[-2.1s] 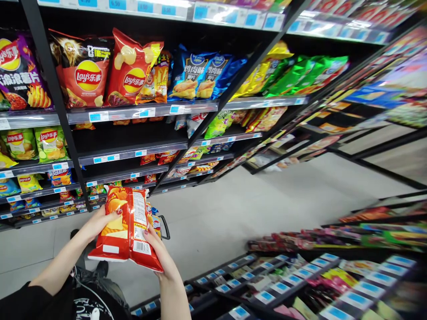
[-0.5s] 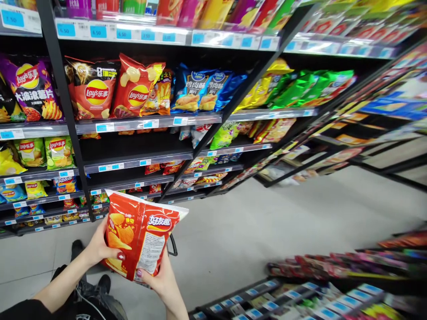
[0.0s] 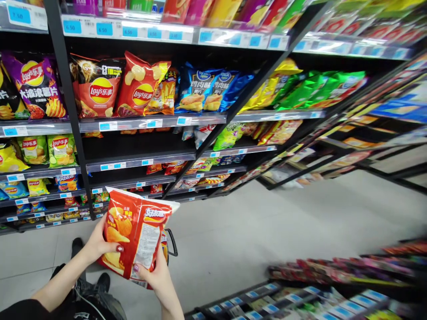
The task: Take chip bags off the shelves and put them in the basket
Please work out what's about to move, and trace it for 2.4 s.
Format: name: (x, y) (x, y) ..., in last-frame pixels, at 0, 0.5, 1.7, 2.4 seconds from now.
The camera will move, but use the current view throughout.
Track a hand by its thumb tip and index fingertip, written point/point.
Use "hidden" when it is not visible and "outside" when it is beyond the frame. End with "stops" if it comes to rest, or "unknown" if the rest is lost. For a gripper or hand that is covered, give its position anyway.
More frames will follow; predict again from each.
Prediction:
red and orange chip bag: (135, 236) (126, 248) stops
left hand: (121, 245)/(118, 213) (123, 232)/(125, 225) (127, 232)/(129, 225) (126, 233)/(128, 226)
right hand: (136, 261)/(145, 231) (136, 247)/(135, 233) stops

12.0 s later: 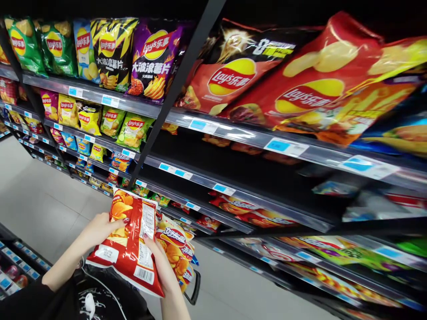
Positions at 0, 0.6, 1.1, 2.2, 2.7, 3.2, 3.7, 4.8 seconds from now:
red and orange chip bag: (130, 240) (152, 230) (163, 237) (150, 246) (155, 244) (146, 226) (176, 264) (165, 260)
right hand: (142, 234)/(139, 224) (154, 249)/(155, 229) (155, 268)/(155, 241) (165, 239)/(155, 231) (171, 246)/(165, 231) (146, 272)/(164, 245) (212, 289)/(191, 245) unknown

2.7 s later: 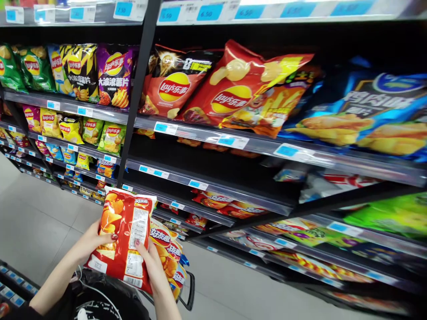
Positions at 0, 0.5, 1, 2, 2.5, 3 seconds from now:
red and orange chip bag: (125, 238) (117, 222) (141, 253) (136, 254) (150, 241) (163, 228)
left hand: (115, 233)/(115, 222) (115, 242)/(110, 224) (128, 247)/(125, 231) (127, 254)/(125, 229) unknown
right hand: (136, 237)/(136, 226) (113, 264)/(127, 236) (163, 268)/(156, 235) unknown

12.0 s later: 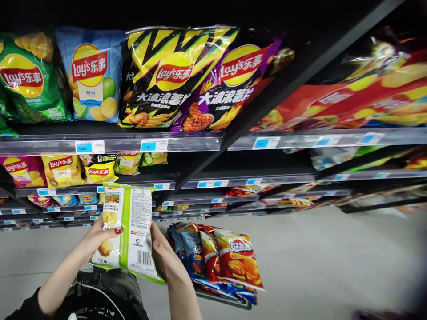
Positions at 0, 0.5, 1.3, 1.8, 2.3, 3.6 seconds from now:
light green and white Lay's chip bag: (127, 231) (131, 239) (125, 238) (123, 239) (123, 241) (121, 245)
left hand: (120, 228)/(114, 208) (124, 229)/(119, 211) (116, 225)/(116, 214) (116, 225)/(115, 213) (115, 228)/(113, 213) (111, 234)/(112, 223)

